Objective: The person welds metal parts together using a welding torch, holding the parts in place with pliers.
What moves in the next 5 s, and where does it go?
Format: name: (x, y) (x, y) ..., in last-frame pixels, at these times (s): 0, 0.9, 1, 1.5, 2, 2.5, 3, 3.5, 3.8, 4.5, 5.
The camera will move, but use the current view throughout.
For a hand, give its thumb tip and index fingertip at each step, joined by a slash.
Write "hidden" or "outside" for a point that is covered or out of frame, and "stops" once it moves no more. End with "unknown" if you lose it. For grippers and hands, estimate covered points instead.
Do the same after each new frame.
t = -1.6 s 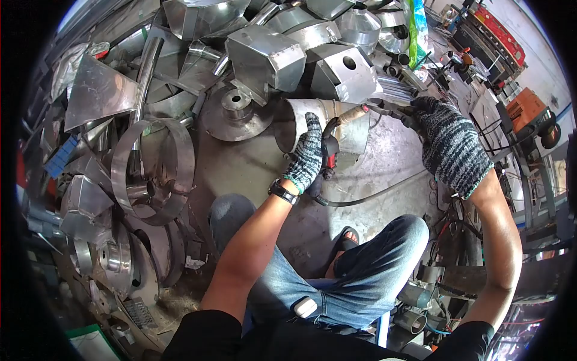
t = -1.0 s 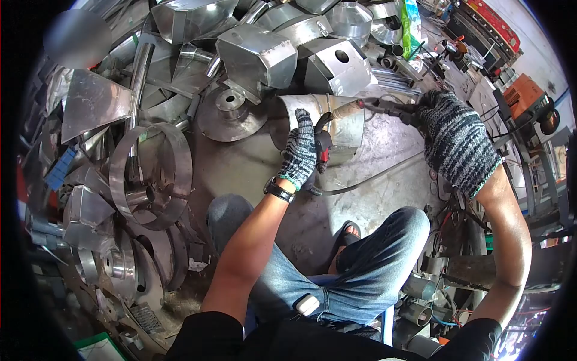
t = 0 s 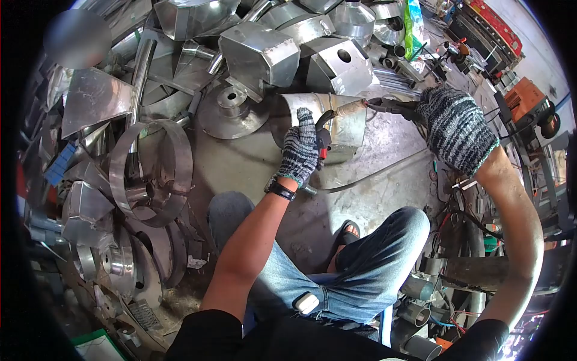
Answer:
welding torch with red trigger: (323, 139) (324, 139) (325, 140) (321, 146) (324, 155) (326, 159) (322, 159) (332, 169) (328, 193) (323, 196) (335, 185)
cutting pliers: (398, 107) (380, 110) (379, 105) (373, 130) (363, 130) (360, 125) (350, 130) (363, 141) (352, 163) (333, 166) (361, 150)
left hand: (315, 130)/(310, 124) (308, 114)/(323, 136) (326, 126)/(327, 137) (338, 151)/(328, 141) (339, 160)/(335, 159) (343, 163)/(343, 164) (336, 159)/(333, 161) (340, 176)/(341, 174) (341, 190)/(337, 192) (336, 185)/(331, 191) (337, 170)/(338, 187)
right hand: (431, 122)/(426, 107) (385, 133)/(381, 140) (382, 129)/(376, 135) (372, 147)/(369, 146) (364, 140)/(365, 141) (358, 133)/(366, 139) (348, 131)/(353, 137) (358, 147)/(363, 158) (347, 171)/(359, 178) (333, 173)/(340, 176) (366, 161)/(369, 165)

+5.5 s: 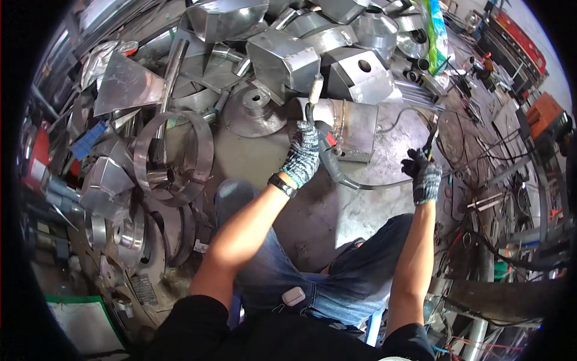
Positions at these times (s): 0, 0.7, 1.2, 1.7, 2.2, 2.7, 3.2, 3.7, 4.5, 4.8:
welding torch with red trigger: (323, 135) (328, 167) (333, 169) (334, 165) (329, 163) (323, 162) (330, 164) (331, 164) (321, 157) (325, 157)
cutting pliers: (429, 144) (389, 173) (383, 165) (379, 150) (372, 134) (358, 125) (375, 132) (373, 127) (348, 122) (366, 128)
left hand: (299, 124)/(320, 137) (318, 153)/(331, 149) (314, 141)/(331, 151) (320, 149)/(326, 141) (313, 135)/(329, 148) (308, 133)/(328, 150) (313, 137)/(326, 144) (320, 144)/(326, 146) (302, 129)/(322, 147) (307, 128)/(324, 148)
right hand: (420, 151)/(414, 151) (405, 193)/(400, 172) (417, 190)/(407, 165) (414, 171)/(402, 148) (397, 152)/(389, 140) (368, 147)/(358, 137) (401, 150)/(387, 131) (402, 142)/(386, 123) (357, 147)/(347, 132) (389, 147)/(376, 130)

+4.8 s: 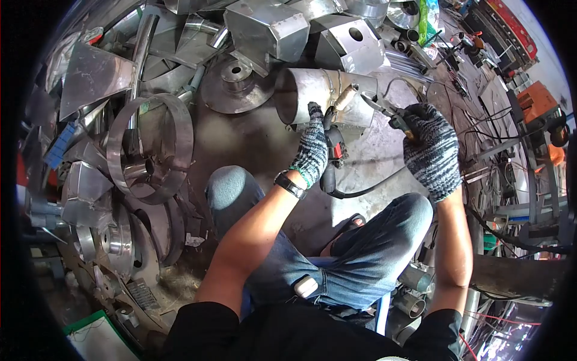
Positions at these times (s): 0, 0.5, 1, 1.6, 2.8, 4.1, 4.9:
welding torch with red trigger: (334, 140) (334, 140) (336, 142) (335, 144) (333, 146) stops
cutting pliers: (390, 112) (398, 107) (400, 108) (403, 114) (385, 113) (410, 122) (388, 105)
left hand: (312, 106)/(332, 129) (314, 106)/(335, 120) (319, 112)/(333, 124) (322, 123)/(318, 111) (315, 113)/(336, 134) (325, 120)/(339, 136) (315, 112)/(341, 137)
right hand: (416, 135)/(403, 115) (432, 127)/(418, 110) (436, 127)/(424, 109) (437, 130)/(423, 113) (385, 140)/(384, 136) (440, 142)/(430, 129) (401, 128)/(396, 116)

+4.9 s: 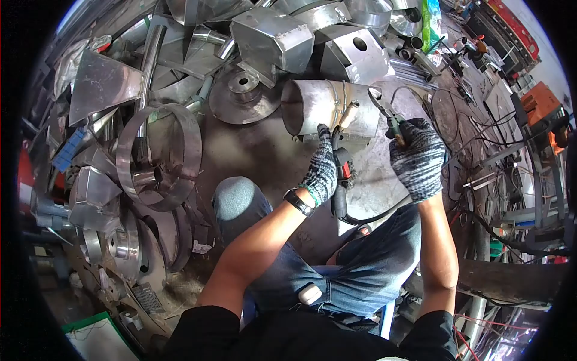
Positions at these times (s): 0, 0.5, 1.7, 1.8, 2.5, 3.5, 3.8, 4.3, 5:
welding torch with red trigger: (341, 161) (348, 171) (339, 159) (339, 158) (343, 160) (336, 158) (337, 160) (336, 157) (334, 152)
cutting pliers: (389, 118) (415, 146) (402, 126) (398, 127) (409, 121) (408, 126) (404, 143) (407, 144) (376, 115)
left hand: (320, 126)/(345, 150) (343, 136)/(358, 147) (331, 127)/(340, 148) (328, 128)/(339, 143) (331, 124)/(345, 149) (328, 122)/(342, 145) (327, 122)/(342, 147) (328, 125)/(335, 133) (314, 119)/(337, 140)
right hand: (403, 140)/(397, 129) (447, 162)/(435, 141) (430, 141)/(420, 132) (414, 148)/(407, 145) (440, 136)/(432, 121) (438, 152)/(423, 131) (443, 173)/(428, 147) (441, 172)/(430, 151) (379, 145)/(369, 143)

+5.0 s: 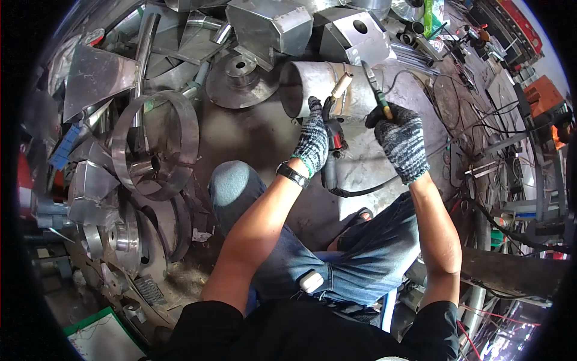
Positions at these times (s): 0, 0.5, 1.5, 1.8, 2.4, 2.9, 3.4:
cutting pliers: (378, 92) (397, 103) (399, 102) (387, 104) (386, 99) (401, 116) (404, 105)
left hand: (312, 98)/(337, 119) (317, 100)/(338, 119) (323, 122)/(313, 94) (331, 120)/(321, 109) (317, 103)/(336, 127) (331, 103)/(347, 121) (325, 102)/(337, 118)
right hand: (381, 124)/(371, 121) (430, 132)/(417, 112) (427, 125)/(412, 115) (407, 126)/(403, 115) (389, 125)/(383, 108) (430, 146)/(422, 124) (431, 123)/(426, 114)

